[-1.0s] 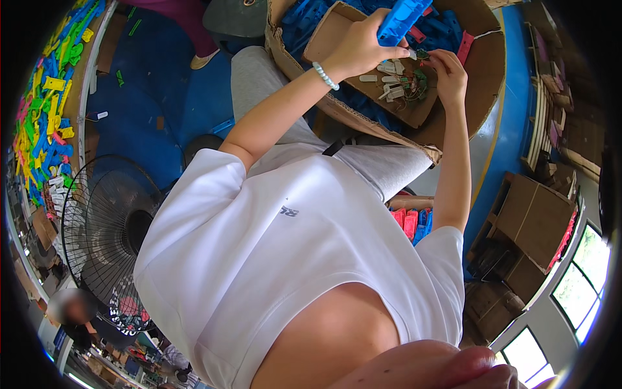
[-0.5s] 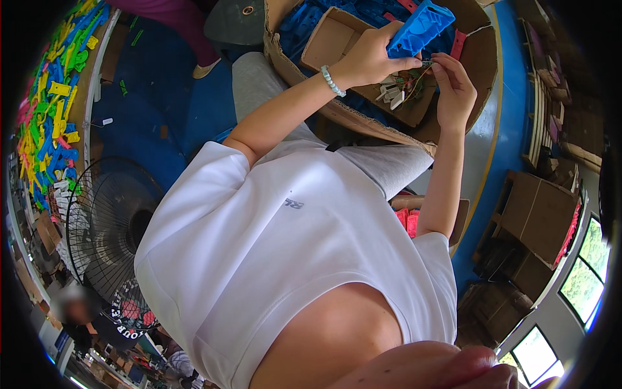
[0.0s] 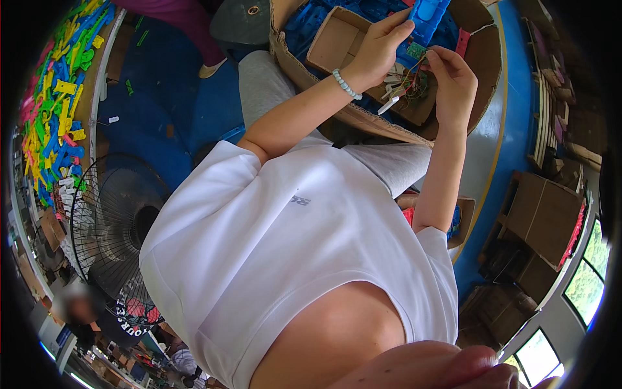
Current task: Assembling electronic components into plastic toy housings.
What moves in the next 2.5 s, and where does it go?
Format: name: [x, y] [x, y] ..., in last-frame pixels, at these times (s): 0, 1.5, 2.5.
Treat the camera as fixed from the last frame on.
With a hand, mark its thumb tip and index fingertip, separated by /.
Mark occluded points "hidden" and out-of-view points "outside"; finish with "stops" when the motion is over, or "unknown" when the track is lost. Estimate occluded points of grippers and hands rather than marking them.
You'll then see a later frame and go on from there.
blue plastic toy housing: [424, 26] [445, 37] [454, 39]
small green circuit board with wires: [416, 52] [438, 52] [447, 53]
left hand: [412, 25]/[422, 15] [429, 37]/[439, 23] [439, 39]/[448, 24]
right hand: [430, 53]/[430, 48] [451, 62]/[462, 52] [457, 69]/[460, 59]

